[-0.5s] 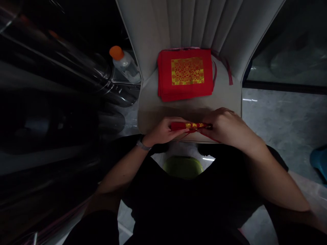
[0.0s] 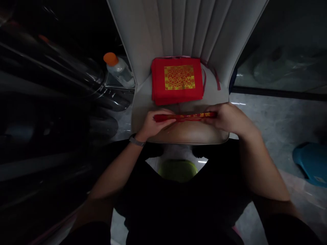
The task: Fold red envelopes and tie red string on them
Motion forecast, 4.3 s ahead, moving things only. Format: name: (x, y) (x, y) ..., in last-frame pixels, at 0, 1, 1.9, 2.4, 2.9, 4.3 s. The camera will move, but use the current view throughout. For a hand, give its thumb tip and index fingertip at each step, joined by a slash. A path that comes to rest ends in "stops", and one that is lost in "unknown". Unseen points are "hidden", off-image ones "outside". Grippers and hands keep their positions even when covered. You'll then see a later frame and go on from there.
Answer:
folded red and gold envelope bundle with red string: (186, 117) (183, 111) (182, 120) (181, 122) (182, 124) (182, 126)
left hand: (177, 121)/(175, 117) (173, 116)/(166, 112) (175, 125)/(172, 120) (174, 123)/(170, 117) (174, 124)/(170, 118) (174, 127)/(172, 124)
right hand: (201, 121)/(203, 119) (195, 113)/(199, 108) (187, 125)/(180, 124) (185, 125)/(182, 126) (185, 127)/(184, 123) (188, 125)/(189, 126)

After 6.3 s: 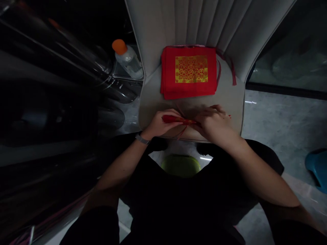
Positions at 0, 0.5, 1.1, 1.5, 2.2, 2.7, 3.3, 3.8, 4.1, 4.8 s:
folded red and gold envelope bundle with red string: (193, 122) (193, 125) (195, 120) (194, 120) (190, 111) (194, 111) (193, 120) stops
left hand: (185, 123)/(183, 121) (186, 127)/(184, 123) (186, 125)/(185, 120) (187, 123)/(185, 118) (179, 113)/(174, 107) (182, 115)/(179, 111) (184, 123)/(179, 119) (187, 123)/(184, 119) (188, 122)/(182, 119) (188, 123)/(187, 119)
right hand: (195, 123)/(197, 124) (196, 127)/(197, 127) (198, 121)/(199, 122) (192, 121)/(193, 117) (197, 111)/(200, 108) (208, 113)/(212, 110) (201, 123)/(193, 124) (201, 124)/(197, 125) (201, 124)/(195, 124) (202, 125)/(199, 127)

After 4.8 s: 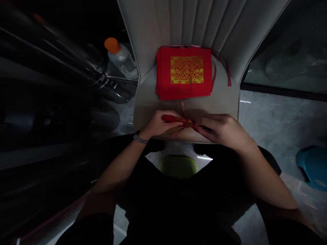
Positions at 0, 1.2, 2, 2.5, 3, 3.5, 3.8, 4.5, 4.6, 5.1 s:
folded red and gold envelope bundle with red string: (191, 123) (190, 123) (190, 124) (191, 124) (189, 123) (188, 114) (182, 112) (181, 112) stops
left hand: (185, 125)/(183, 120) (184, 125)/(183, 122) (184, 126)/(182, 123) (185, 126)/(183, 122) (183, 124)/(179, 120) (179, 110)/(180, 111) (176, 104)/(179, 107) (172, 108)/(175, 107) stops
right hand: (198, 126)/(196, 128) (195, 124)/(195, 127) (193, 127)/(193, 126) (198, 125)/(197, 125) (197, 124)/(190, 123) (199, 120)/(193, 107) (187, 129)/(180, 114) (189, 121)/(182, 116) (190, 120)/(182, 116) (189, 127)/(188, 125)

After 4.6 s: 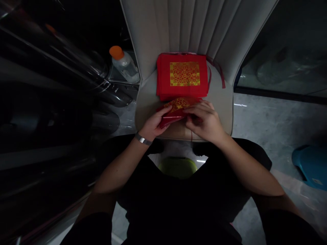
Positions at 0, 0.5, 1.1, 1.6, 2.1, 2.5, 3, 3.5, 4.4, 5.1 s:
folded red and gold envelope bundle with red string: (180, 110) (180, 109) (182, 108) (181, 108) (201, 120) (204, 112) (200, 115) (189, 106) (184, 116) (181, 112)
left hand: (172, 108)/(175, 107) (171, 107)/(173, 107) (170, 104)/(172, 101) (173, 105)/(172, 104) (183, 129)/(178, 128) (181, 129)/(176, 119) (190, 124)/(189, 119) (184, 107)/(183, 110) (184, 116)/(181, 116) (185, 128)/(181, 127)
right hand: (188, 118)/(181, 114) (187, 124)/(187, 122) (190, 119)/(185, 123) (192, 115)/(179, 119) (196, 125)/(193, 118) (200, 116)/(200, 109) (196, 121)/(198, 112) (189, 114)/(189, 106) (194, 119)/(195, 117) (194, 125)/(191, 125)

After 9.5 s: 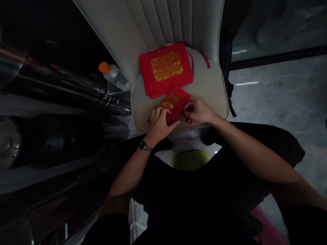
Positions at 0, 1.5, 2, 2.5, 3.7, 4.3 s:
folded red and gold envelope bundle with red string: (171, 106) (169, 102) (169, 109) (168, 109) (171, 114) (170, 115)
left hand: (175, 119)/(171, 114) (165, 109)/(161, 104) (156, 109)/(161, 108) (167, 111)/(166, 110) (167, 117)/(164, 107) (165, 117)/(161, 116)
right hand: (183, 115)/(184, 114) (179, 84)/(183, 66) (175, 109)/(162, 92) (176, 109)/(168, 109) (183, 116)/(175, 116) (182, 117)/(174, 116)

